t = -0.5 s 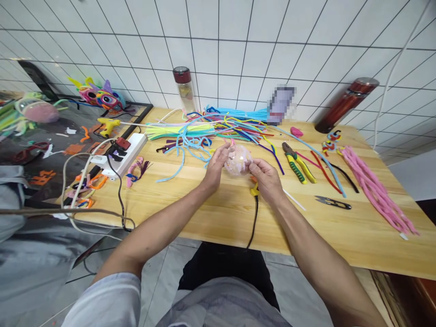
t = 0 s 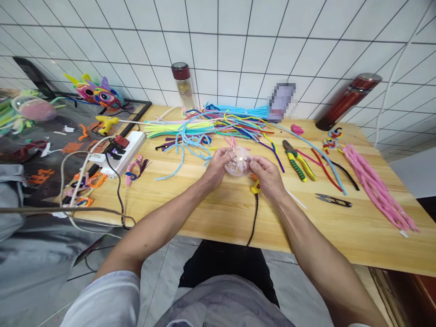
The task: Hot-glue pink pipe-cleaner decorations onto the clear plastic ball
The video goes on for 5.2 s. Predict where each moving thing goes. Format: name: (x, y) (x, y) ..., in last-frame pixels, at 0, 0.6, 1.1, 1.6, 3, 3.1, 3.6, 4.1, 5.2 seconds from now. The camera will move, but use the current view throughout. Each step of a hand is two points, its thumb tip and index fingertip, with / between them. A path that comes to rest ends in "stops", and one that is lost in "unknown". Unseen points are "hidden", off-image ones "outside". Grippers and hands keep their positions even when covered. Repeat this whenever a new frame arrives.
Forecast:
clear plastic ball with pink filling: (238, 162) (237, 162) (244, 160) (245, 161) (244, 163) (245, 163) (244, 164) (233, 152) (225, 148)
yellow hot glue gun: (255, 183) (255, 183) (255, 183) (255, 183) (255, 183) (255, 183) (255, 183) (260, 173) (257, 154)
left hand: (236, 153)/(231, 151) (234, 154)/(233, 149) (234, 152)/(236, 148) (237, 154)/(236, 150) (241, 159)/(240, 154) (240, 159)/(240, 155) (242, 160)/(235, 164) (233, 151)/(227, 157) (217, 143)/(224, 153)
right hand: (249, 163)/(244, 161) (248, 162)/(244, 161) (258, 156)/(253, 155) (252, 158)/(248, 150) (245, 166)/(250, 148) (246, 165)/(251, 147) (246, 166)/(249, 148) (258, 164)/(262, 170) (258, 166)/(261, 168)

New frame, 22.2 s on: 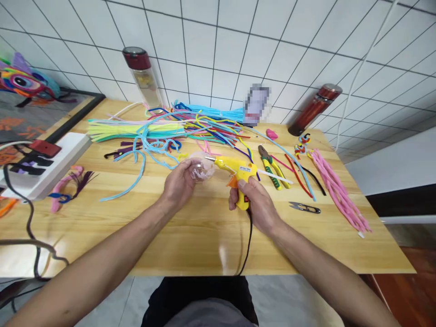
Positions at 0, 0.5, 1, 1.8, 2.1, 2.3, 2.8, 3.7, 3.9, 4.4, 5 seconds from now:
yellow hot glue gun: (238, 170) (233, 182) (234, 181) (235, 174) (230, 173) (230, 176) (232, 175) (233, 177) (233, 177) (231, 180) (233, 177)
left hand: (191, 159)/(198, 160) (187, 155)/(195, 163) (191, 159)/(198, 159) (195, 160)/(204, 161) (197, 160)/(204, 162) (197, 160)/(205, 163) (199, 161)/(208, 164) (199, 161)/(205, 165) (198, 160)/(202, 163) stops
right hand: (238, 180)/(236, 190) (237, 190)/(231, 200) (237, 190)/(233, 198) (233, 184)/(238, 193) (228, 183)/(233, 190) (229, 185)/(234, 192) stops

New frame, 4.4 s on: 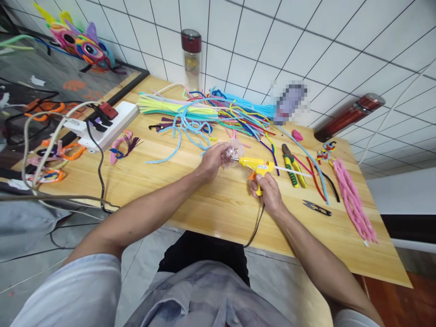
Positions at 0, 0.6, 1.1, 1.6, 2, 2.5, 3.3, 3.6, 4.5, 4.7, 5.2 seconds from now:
clear plastic ball with pink filling: (234, 153) (234, 153) (233, 153) (234, 154) (233, 154) (233, 153) (232, 152) (231, 151) (230, 155) (232, 156) (230, 141)
yellow hot glue gun: (258, 167) (260, 165) (260, 165) (261, 164) (259, 165) (260, 166) (258, 167) (257, 166) (261, 165) (263, 165) (275, 158)
left hand: (232, 143)/(235, 147) (231, 142)/(234, 146) (231, 142)/(234, 147) (233, 144)/(236, 148) (229, 143)/(234, 148) (230, 142)/(234, 147) (227, 141)/(230, 145) (224, 139)/(228, 143) (221, 141)/(223, 146) (221, 142)/(224, 148) (226, 136)/(225, 141)
right hand: (256, 174)/(258, 181) (258, 173)/(259, 179) (259, 173)/(258, 178) (259, 173)/(259, 179) (258, 174)/(257, 179) (258, 174)/(256, 179) (256, 175)/(257, 181) (256, 174)/(256, 181) (261, 173)/(256, 178) (263, 172)/(258, 178) (277, 160)/(266, 172)

